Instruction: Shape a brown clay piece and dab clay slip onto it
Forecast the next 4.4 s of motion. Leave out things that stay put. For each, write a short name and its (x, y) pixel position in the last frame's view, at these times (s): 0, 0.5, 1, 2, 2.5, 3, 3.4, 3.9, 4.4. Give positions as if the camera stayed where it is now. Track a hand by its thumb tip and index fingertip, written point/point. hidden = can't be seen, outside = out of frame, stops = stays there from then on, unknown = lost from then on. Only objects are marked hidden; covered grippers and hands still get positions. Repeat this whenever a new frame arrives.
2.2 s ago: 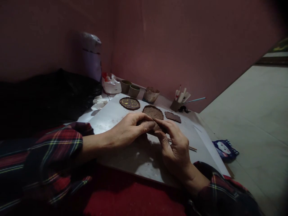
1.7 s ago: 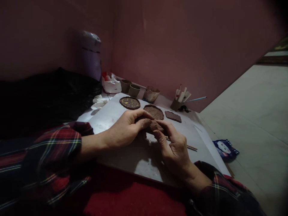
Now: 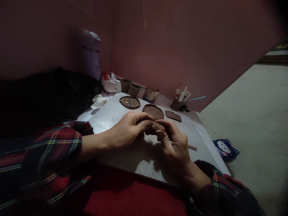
left hand: (156, 122)/(161, 124) (160, 125)/(158, 117) (159, 128)/(159, 128) (158, 128)/(160, 124) (157, 130)/(159, 125) (160, 129)/(160, 124) (162, 128)/(160, 123) (160, 128)/(159, 123) (158, 129)/(158, 126)
right hand: (157, 130)/(156, 122) (154, 132)/(156, 121) (155, 133)/(157, 122) (151, 135)/(157, 119) (153, 135)/(152, 119) (155, 134)/(153, 116) (156, 133)/(154, 114) (155, 133)/(153, 116) (153, 135)/(150, 119)

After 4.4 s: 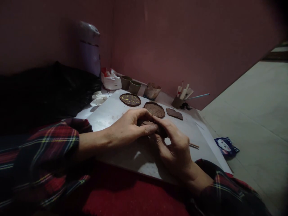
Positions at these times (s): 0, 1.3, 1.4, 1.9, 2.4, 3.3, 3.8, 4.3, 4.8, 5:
left hand: (160, 127)/(159, 124) (156, 129)/(158, 125) (157, 129)/(158, 126) (156, 131)/(158, 127) (156, 130)/(158, 128) (156, 129)/(157, 128) (157, 129)/(157, 129) (156, 130)/(156, 130) stops
right hand: (154, 133)/(151, 116) (153, 135)/(150, 119) (153, 135)/(150, 119) (151, 136)/(149, 120) (153, 136)/(150, 120) (153, 135)/(150, 120) (152, 136)/(149, 121) (152, 136)/(149, 120) (151, 137)/(150, 123) (151, 138)/(150, 123)

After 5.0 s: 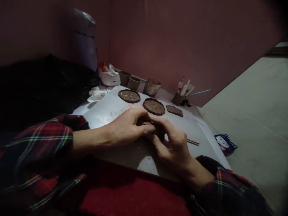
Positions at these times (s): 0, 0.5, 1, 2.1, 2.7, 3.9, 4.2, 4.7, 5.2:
brown clay lump: (152, 127) (153, 126) (156, 128) (158, 121) (172, 120) (155, 129) (155, 127) (155, 125) (155, 124)
left hand: (155, 128)/(155, 128) (156, 125)/(158, 125) (157, 126)/(157, 128) (156, 126)/(159, 126) (158, 114)/(153, 110) (162, 147)/(172, 136) (166, 137)/(171, 126) (163, 136)/(167, 113) (166, 131)/(164, 112)
right hand: (150, 135)/(149, 120) (154, 132)/(152, 118) (154, 135)/(154, 123) (165, 113)/(161, 122) (181, 109)/(172, 113) (158, 135)/(154, 119) (157, 134)/(163, 107) (151, 132)/(161, 106) (154, 130)/(161, 109)

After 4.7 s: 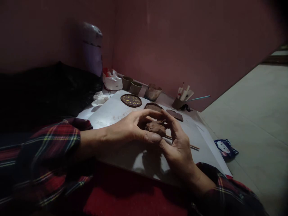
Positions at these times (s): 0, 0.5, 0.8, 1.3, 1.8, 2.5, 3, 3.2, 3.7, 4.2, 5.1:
left hand: (164, 139)/(167, 117) (166, 134)/(164, 116) (167, 131)/(168, 117) (169, 128)/(167, 120) (166, 127)/(161, 115) (164, 123)/(162, 118) (163, 128)/(160, 116) (163, 128)/(160, 117) (162, 132)/(158, 119) (163, 129)/(161, 116) (164, 136)/(164, 119)
right hand: (152, 135)/(161, 111) (154, 133)/(162, 113) (157, 134)/(164, 115) (157, 133)/(162, 120) (155, 131)/(158, 116) (155, 133)/(161, 113) (152, 134)/(156, 113) (152, 134)/(156, 114) (150, 136)/(155, 116) (149, 137)/(155, 115) (150, 137)/(155, 119)

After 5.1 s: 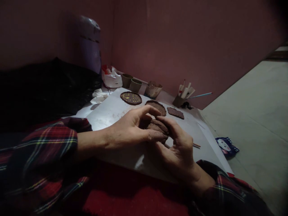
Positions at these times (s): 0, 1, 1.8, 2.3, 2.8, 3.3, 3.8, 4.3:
left hand: (166, 136)/(166, 119) (165, 136)/(166, 121) (165, 135)/(165, 124) (165, 142)/(164, 124) (166, 143)/(165, 122) stops
right hand: (151, 137)/(156, 118) (151, 137)/(157, 119) (150, 137)/(156, 119) (148, 142)/(154, 122) (148, 141)/(154, 122) stops

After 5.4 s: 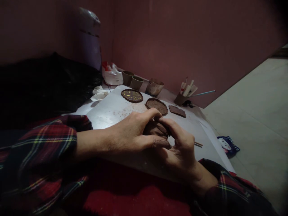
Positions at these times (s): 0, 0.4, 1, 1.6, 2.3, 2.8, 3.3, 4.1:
left hand: (168, 143)/(167, 123) (167, 143)/(167, 124) (166, 143)/(167, 123) (168, 144)/(166, 124) (166, 141)/(167, 124) (166, 137)/(168, 122) (163, 132)/(167, 122) (165, 130)/(166, 120)
right hand: (150, 141)/(155, 122) (151, 141)/(155, 122) (151, 140)/(154, 122) (152, 140)/(154, 123) (152, 139)/(154, 123) (151, 138)/(156, 120) (154, 137)/(156, 119) (154, 136)/(156, 119)

